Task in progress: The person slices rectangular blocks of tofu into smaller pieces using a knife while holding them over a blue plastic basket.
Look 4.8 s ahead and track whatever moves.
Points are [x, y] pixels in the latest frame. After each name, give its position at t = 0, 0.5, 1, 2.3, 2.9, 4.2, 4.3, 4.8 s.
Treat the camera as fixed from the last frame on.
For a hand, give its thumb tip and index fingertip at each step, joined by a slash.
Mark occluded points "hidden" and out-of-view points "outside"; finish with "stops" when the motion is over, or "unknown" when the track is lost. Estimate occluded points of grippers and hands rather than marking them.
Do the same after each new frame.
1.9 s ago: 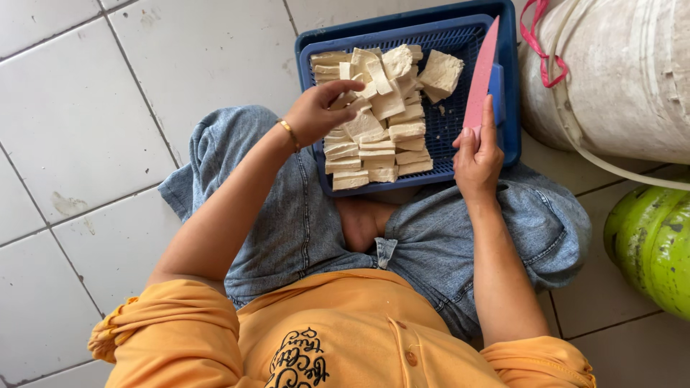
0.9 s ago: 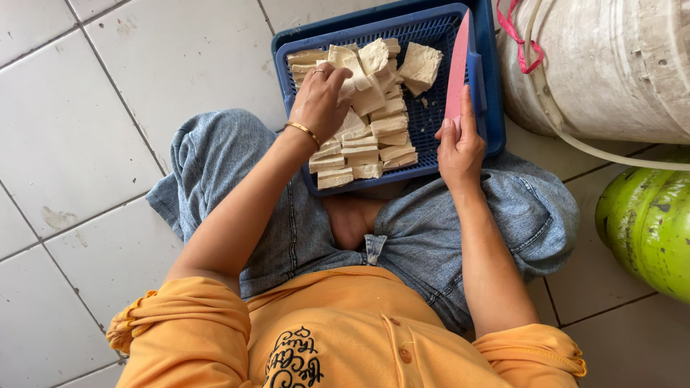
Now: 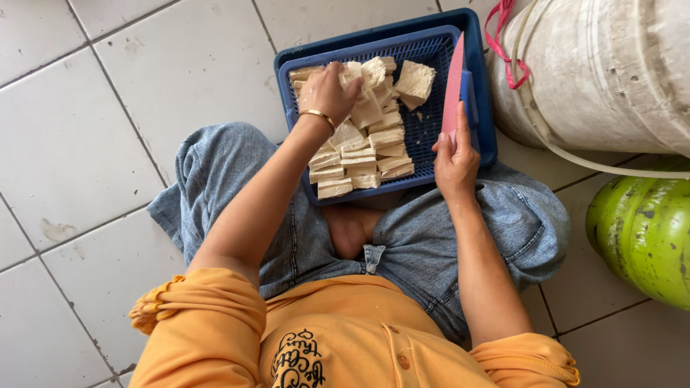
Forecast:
pink kitchen knife: [452, 97] [449, 99] [451, 103] [351, 119] [343, 115] [341, 125] [337, 124] [467, 88]
narrow tofu piece: hidden hidden hidden [321, 81] [318, 79] [313, 86] [311, 85] [334, 98]
left hand: [357, 80]/[343, 68] [352, 91]/[359, 86] [349, 99]/[362, 93] [341, 93]/[351, 66] [342, 93]/[348, 60] [335, 85]/[344, 71] [333, 84]/[344, 70] [350, 107]/[360, 86]
right hand: [443, 133]/[464, 102] [440, 136]/[461, 104] [442, 139]/[461, 108] [361, 168]/[362, 125] [353, 169]/[351, 125] [350, 175]/[348, 132] [349, 174]/[343, 132] [454, 143]/[479, 108]

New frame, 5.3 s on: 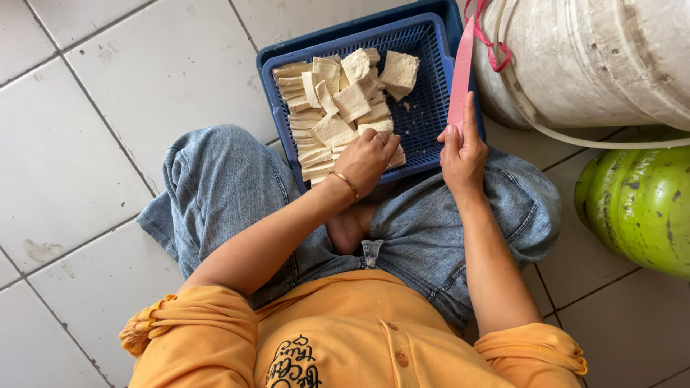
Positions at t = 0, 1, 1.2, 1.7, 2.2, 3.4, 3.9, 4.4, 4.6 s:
pink kitchen knife: [459, 84] [436, 99] [373, 125] [357, 138] [400, 111] [463, 92] [349, 135] [347, 139] [346, 145]
small tofu strip: [327, 98] [339, 97] [344, 95] [343, 99] [329, 106] hidden hidden hidden hidden
small tofu strip: [310, 89] [310, 89] [310, 89] [310, 89] [310, 89] hidden [335, 98] [334, 106] [330, 106]
left hand: [382, 155]/[394, 136] [344, 109]/[340, 102] [346, 98]/[348, 89] [339, 97]/[349, 90] [328, 95]/[335, 73] [321, 110]/[324, 100] [336, 98]/[345, 91] [336, 104]/[342, 93] [331, 106]/[338, 80]
right hand: [452, 127]/[472, 93] [429, 148]/[449, 114] [384, 178]/[390, 141] [368, 189]/[367, 149] [405, 167]/[418, 128] [457, 135]/[476, 103] [365, 189]/[363, 149] stops

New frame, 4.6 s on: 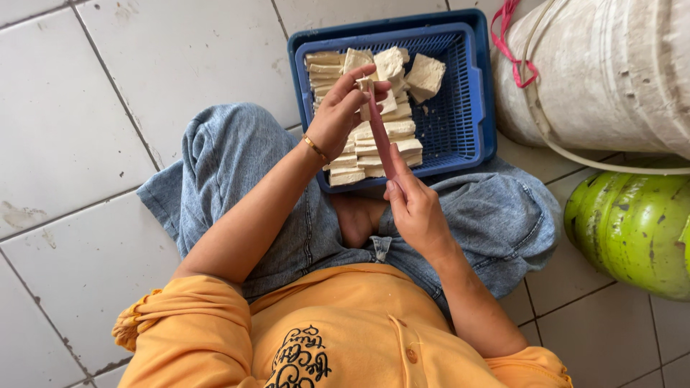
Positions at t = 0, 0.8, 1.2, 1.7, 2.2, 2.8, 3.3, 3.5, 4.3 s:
pink kitchen knife: [381, 138] [516, 94] [506, 96] [460, 107] [386, 125] [379, 124] [375, 120] [375, 124] [382, 121]
rectangular tofu slab: [386, 101] [386, 101] [407, 98] [378, 99] [355, 91] [353, 91] [347, 90] stops
left hand: [363, 97]/[372, 72] [372, 122]/[380, 99] [388, 116]/[411, 104] [376, 101]/[374, 83] [360, 92]/[356, 74] [358, 91]/[352, 74] [353, 85]/[352, 75] [355, 87]/[353, 74] [345, 84]/[347, 69]
right hand: [389, 184]/[396, 143] [496, 134]/[526, 106] [490, 135]/[519, 105] [453, 160]/[476, 126] [395, 184]/[400, 140] [389, 174]/[391, 134] [387, 171]/[388, 132] [385, 168]/[386, 127] [390, 166]/[394, 128]

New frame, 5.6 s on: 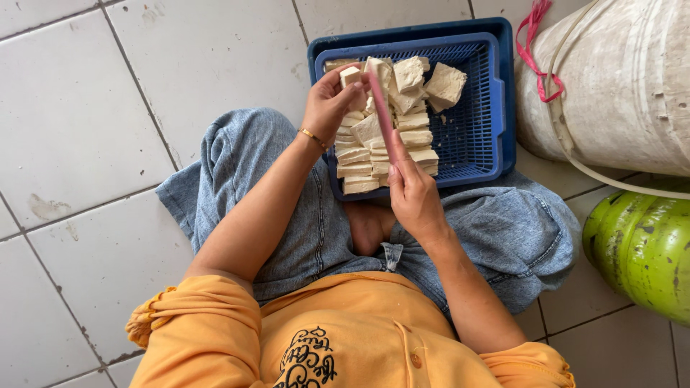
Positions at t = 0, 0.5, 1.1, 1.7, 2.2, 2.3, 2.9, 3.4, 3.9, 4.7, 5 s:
pink kitchen knife: [384, 121] [386, 119] [374, 127] [375, 119] [368, 125] [367, 125] [384, 120] [380, 121] [371, 132] [523, 98] [515, 94]
rectangular tofu slab: [353, 87] [352, 87] [356, 88] [351, 84] [351, 86] [351, 88] [350, 95] [362, 83] [356, 84] [366, 111] hidden
left hand: [358, 83]/[360, 66] [354, 84]/[358, 64] [357, 86]/[363, 65] [351, 82]/[356, 59] [352, 81]/[361, 61] [344, 72]/[358, 62] [335, 66]/[356, 76] [364, 85]/[370, 65] [358, 90]/[369, 58] [372, 117]/[379, 100] [416, 122]/[433, 102]
right hand: [389, 169]/[394, 130] [391, 167]/[398, 128] [384, 169]/[385, 129] [385, 171]/[389, 130] [378, 170]/[379, 130] [376, 173]/[377, 134] [386, 170]/[396, 134] [387, 171]/[390, 132] [383, 174]/[387, 136] [504, 137]/[534, 106] [497, 135]/[527, 105]

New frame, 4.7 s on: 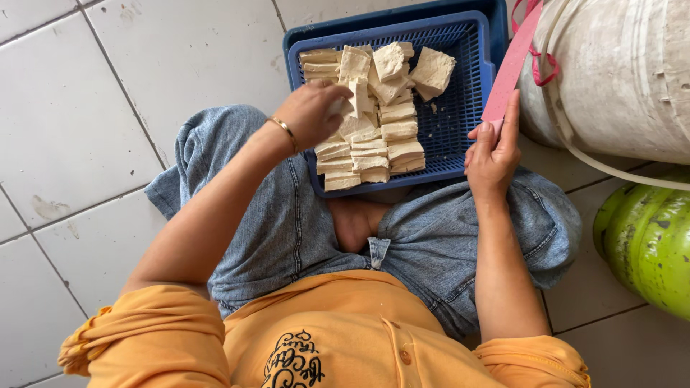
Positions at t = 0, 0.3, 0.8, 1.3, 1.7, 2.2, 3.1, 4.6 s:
pink kitchen knife: [503, 82] [496, 79] [492, 82] [490, 88] [488, 88] [470, 95] [359, 124] [370, 134]
cut tofu piece: [359, 97] hidden hidden hidden [367, 91] [361, 91] [356, 89] [351, 83]
left hand: [346, 111]/[352, 94] [394, 114]/[411, 92] [373, 90]/[393, 77] [348, 118]/[377, 106] [349, 108]/[362, 105] [365, 103]/[363, 90] [343, 100]/[353, 72] [330, 75]/[342, 67]
right hand: [486, 125]/[516, 90] [479, 123]/[508, 89] [478, 121]/[505, 87] [477, 124]/[503, 90] [476, 125]/[501, 92] [459, 145]/[484, 113] [367, 181]/[367, 143] [374, 183]/[384, 142]

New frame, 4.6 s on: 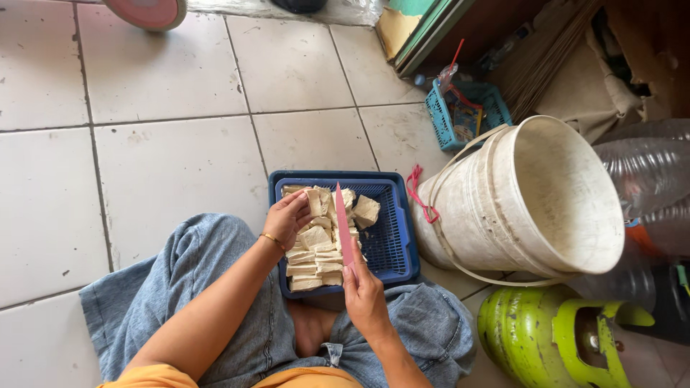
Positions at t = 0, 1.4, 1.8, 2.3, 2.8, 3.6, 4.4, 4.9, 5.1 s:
pink kitchen knife: [344, 233] [328, 218] [328, 224] [387, 215] [419, 210] [418, 213] [416, 217] [359, 234] [352, 239]
flat square tofu slab: [315, 237] [315, 237] [315, 237] [315, 237] [315, 237] [315, 237] [329, 238] [315, 214] [315, 214]
left hand: [303, 195]/[311, 191] [315, 193]/[317, 184] [317, 195]/[318, 184] [306, 201]/[314, 185] [356, 221]/[363, 210] [330, 237]/[340, 230] [326, 249]/[327, 232] [324, 209]/[324, 202] [327, 210]/[327, 200]
right hand: [345, 269]/[354, 238] [334, 267]/[337, 233] [334, 263]/[337, 229] [382, 253]/[395, 228] [411, 237]/[426, 218] [411, 239]/[424, 219] [409, 243]/[423, 222] [365, 279]/[371, 247] [356, 282]/[363, 247]

